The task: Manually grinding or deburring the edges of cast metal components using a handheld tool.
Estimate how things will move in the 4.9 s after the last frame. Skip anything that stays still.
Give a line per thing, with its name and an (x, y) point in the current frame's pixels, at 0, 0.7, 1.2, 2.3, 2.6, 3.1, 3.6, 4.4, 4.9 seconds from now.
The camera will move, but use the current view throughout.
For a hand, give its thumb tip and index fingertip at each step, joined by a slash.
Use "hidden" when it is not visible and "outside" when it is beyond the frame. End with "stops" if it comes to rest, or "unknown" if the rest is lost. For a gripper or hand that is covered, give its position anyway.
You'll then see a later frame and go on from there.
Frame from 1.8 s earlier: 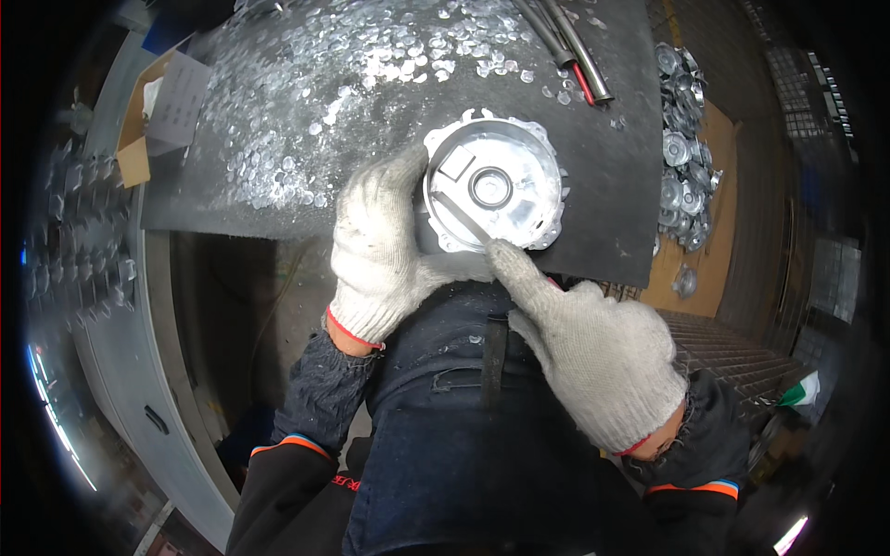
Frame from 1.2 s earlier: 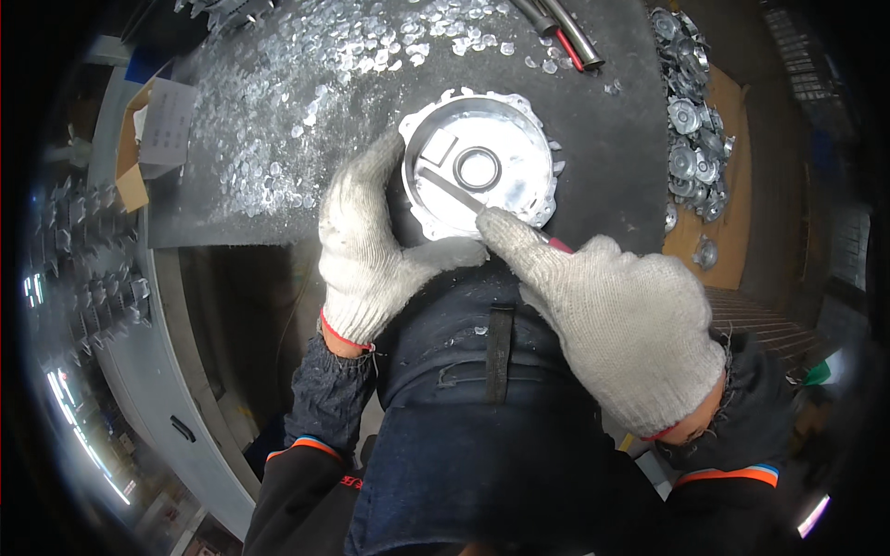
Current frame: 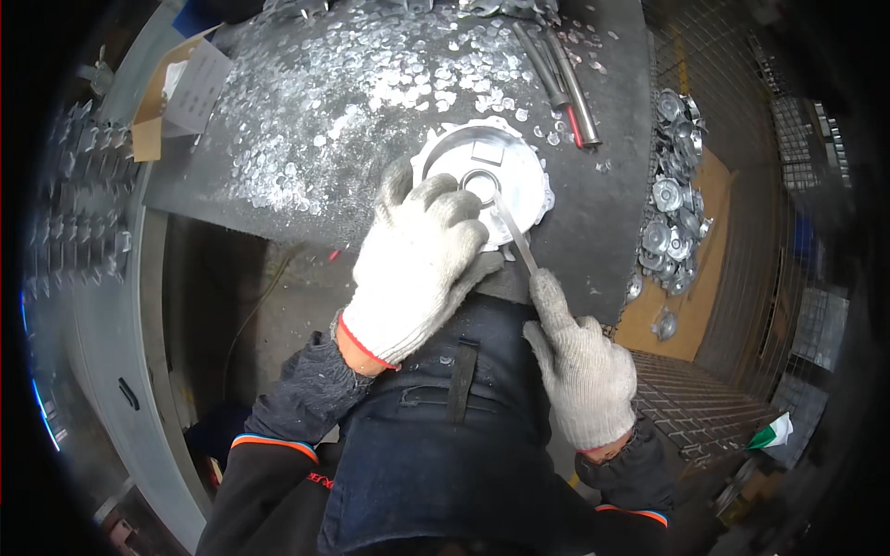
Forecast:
round silver cast metal housing: (481, 185) (478, 182) (476, 181) (442, 178) (439, 183) (428, 182) (424, 203) (419, 189) (422, 185)
red-handled filing tool: (535, 274) (560, 259) (552, 248) (527, 227) (517, 238) (520, 227) (511, 243) (513, 264) (510, 246)
left hand: (486, 268)/(483, 236) (466, 255)/(470, 231) (518, 252)/(511, 221) (482, 237)/(486, 206) (429, 255)/(449, 232) (490, 237)/(470, 211) (428, 299)/(433, 254) (441, 262)/(456, 232) (413, 263)/(430, 234)
right hand: (534, 342)/(542, 279) (549, 322)/(562, 262) (546, 309)/(558, 246) (534, 287)/(532, 225) (527, 297)/(519, 235) (528, 289)/(525, 224) (525, 304)/(511, 243) (522, 323)/(510, 260) (520, 308)/(511, 250)

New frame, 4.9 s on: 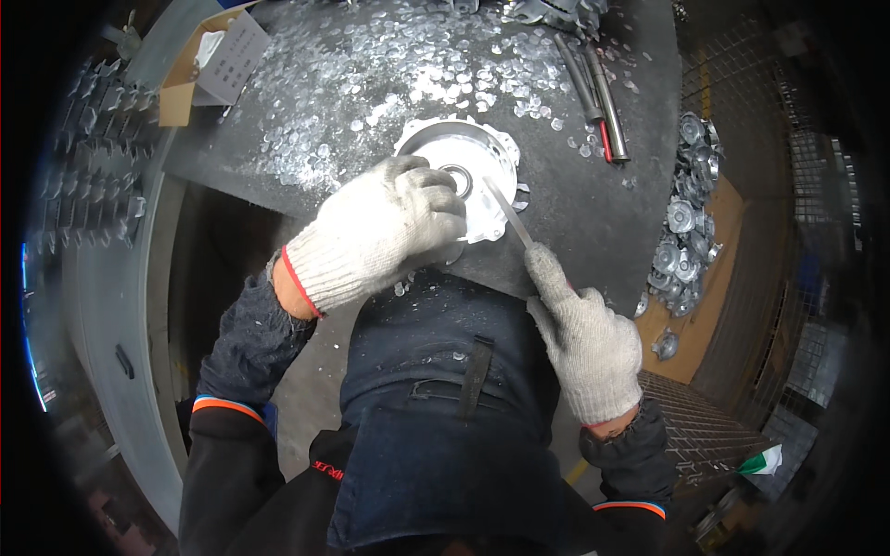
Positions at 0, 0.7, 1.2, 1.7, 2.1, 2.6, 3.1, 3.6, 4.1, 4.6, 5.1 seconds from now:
round silver cast metal housing: (456, 181) (456, 195) (447, 201) (448, 202) (451, 196) (452, 194) (456, 202) (448, 200) (445, 175) stops
red-handled filing tool: (534, 250) (529, 263) (518, 279) (531, 279) (527, 274) (531, 288) (541, 266) (570, 251) (531, 342) (506, 327) (512, 331)
left hand: (439, 257)/(460, 231) (467, 273)/(481, 237) (472, 272)/(473, 243) (458, 274)/(481, 244) (432, 276)/(467, 242) (479, 269)/(488, 235) (462, 281)/(473, 247) (443, 267)/(445, 240) (409, 211)/(411, 204) (422, 238)/(408, 227) (418, 236)/(405, 225)
right hand: (537, 311)/(535, 254) (536, 325)/(533, 265) (533, 337)/(519, 281) (536, 339)/(532, 279) (533, 333)/(528, 275) (530, 345)/(527, 286) (545, 328)/(540, 268) (563, 295)/(583, 229) (559, 394)/(538, 329) (532, 363)/(513, 309) (511, 373)/(531, 293)

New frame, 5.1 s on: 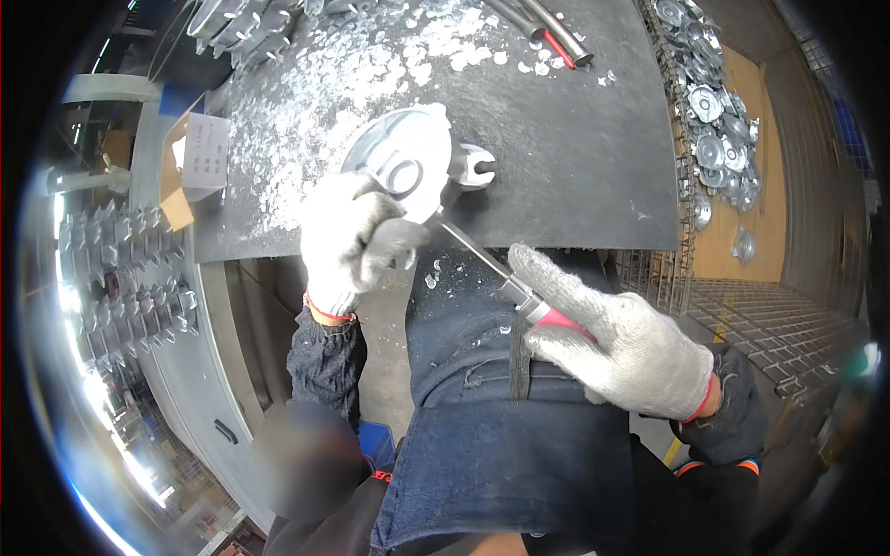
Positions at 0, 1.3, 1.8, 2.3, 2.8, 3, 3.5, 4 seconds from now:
round silver cast metal housing: (407, 167) (411, 174) (415, 172) (407, 170) (395, 151) (399, 144) (418, 147) (417, 150)
red-handled filing tool: (516, 288) (516, 283) (519, 281) (527, 278) (535, 246) (532, 218) (516, 214) (512, 249)
left hand: (407, 228)/(393, 222) (420, 241)/(401, 232) (428, 244)/(405, 231) (411, 229)/(394, 224) (388, 110)/(403, 54) (400, 117)/(415, 38) (392, 118)/(396, 70) (373, 122)/(368, 62)
right hand: (534, 333)/(520, 240) (545, 314)/(517, 270) (534, 340)/(525, 244) (548, 340)/(529, 250) (552, 303)/(539, 212) (550, 273)/(532, 184) (536, 269)/(521, 178) (522, 325)/(508, 210)

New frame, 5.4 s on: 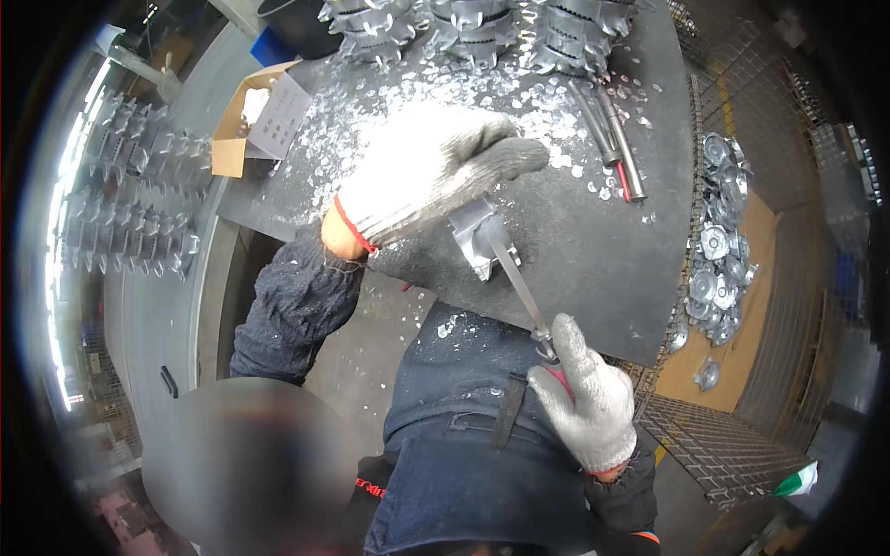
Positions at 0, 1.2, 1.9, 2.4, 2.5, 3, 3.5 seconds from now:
round silver cast metal housing: (473, 225) (455, 236) (452, 238) (518, 263) (517, 266) (519, 263) (525, 261)
red-handled filing tool: (544, 338) (516, 346) (574, 380) (535, 394) (530, 395) (528, 389) (534, 385)
left hand: (523, 166)/(512, 152) (465, 173)/(473, 128) (407, 265)/(413, 240) (511, 295)/(484, 250) stops
right hand: (529, 382)/(555, 315) (517, 398)/(514, 323) (563, 437)/(582, 360) (532, 450)/(544, 372) (527, 451)/(534, 375) (523, 448)/(533, 370) (517, 435)/(535, 361)

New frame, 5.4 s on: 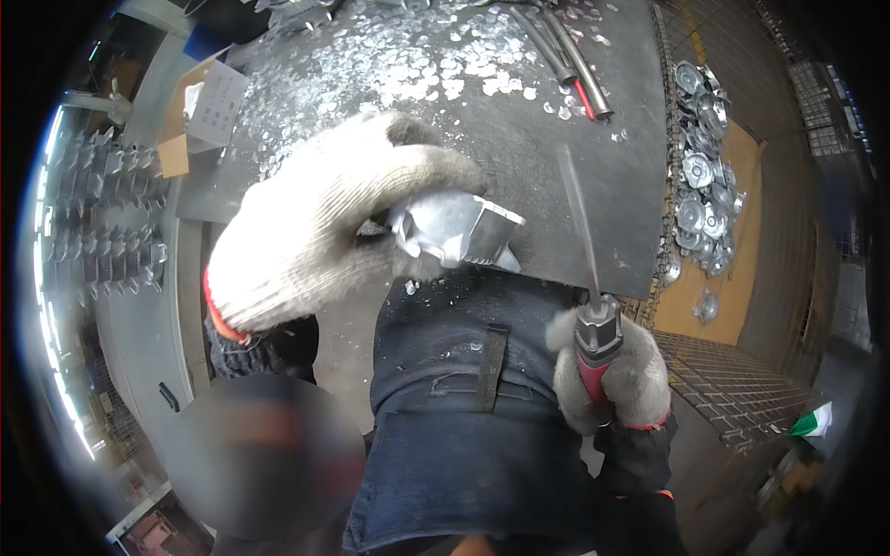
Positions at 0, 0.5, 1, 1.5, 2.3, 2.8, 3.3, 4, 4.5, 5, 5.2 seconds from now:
round silver cast metal housing: (452, 229) (430, 217) (430, 212) (445, 224) (421, 197) (429, 211) (426, 210) (423, 207) (441, 199) (462, 189) (464, 191)
red-handled filing tool: (598, 313) (533, 301) (514, 287) (506, 322) (544, 325) (537, 293) (523, 292) (514, 338) (584, 327) (509, 350) (498, 339)
left hand: (423, 255)/(464, 170) (423, 275)/(436, 172) (418, 261)/(438, 172) (445, 264)/(448, 176) (341, 75)/(407, 115) (376, 125)/(378, 112) (361, 123)/(376, 112) (370, 138)/(351, 107) (444, 247)/(481, 199) (452, 221)/(410, 168) (449, 220)/(412, 173)
right hand: (631, 378)/(547, 313) (503, 342)/(538, 289) (489, 324)/(522, 283) (485, 383)/(495, 331) (504, 358)/(541, 318) (509, 318)/(545, 285) (495, 316)/(532, 290) (491, 379)/(513, 331) (547, 369)/(561, 344) (483, 403)/(504, 353) (474, 393)/(493, 344)

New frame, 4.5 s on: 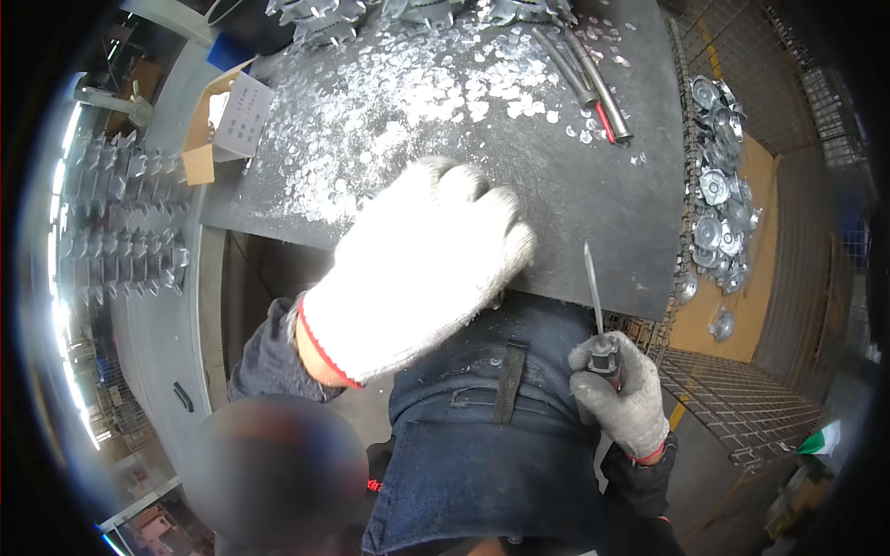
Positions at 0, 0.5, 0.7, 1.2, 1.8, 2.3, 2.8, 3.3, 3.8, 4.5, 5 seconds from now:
round silver cast metal housing: (472, 223) (493, 215) (494, 218) (497, 219) (508, 207) (516, 201) (509, 198) (498, 244) (482, 248) (482, 255) (487, 269)
red-handled filing tool: (602, 347) (530, 368) (520, 357) (524, 357) (568, 315) (585, 301) (575, 300) (576, 351) (578, 319) (557, 326) (550, 349)
left hand: (473, 269)/(510, 225) (482, 245)/(444, 193) (479, 244)/(445, 199) (475, 242)/(449, 209) (515, 224)/(482, 194) (515, 213)/(484, 178) (502, 210)/(475, 181) (484, 250)/(475, 194) (469, 302)/(501, 210) (464, 299)/(495, 219) (468, 303)/(498, 232)
right hand: (565, 388)/(580, 363) (503, 418)/(525, 370) (496, 408)/(515, 362) (497, 406)/(521, 371) (539, 334)/(583, 311) (573, 332)/(610, 301) (560, 326)/(595, 306) (590, 383)/(546, 390) (541, 359)/(588, 316) (523, 366)/(563, 326) (518, 402)/(540, 349)

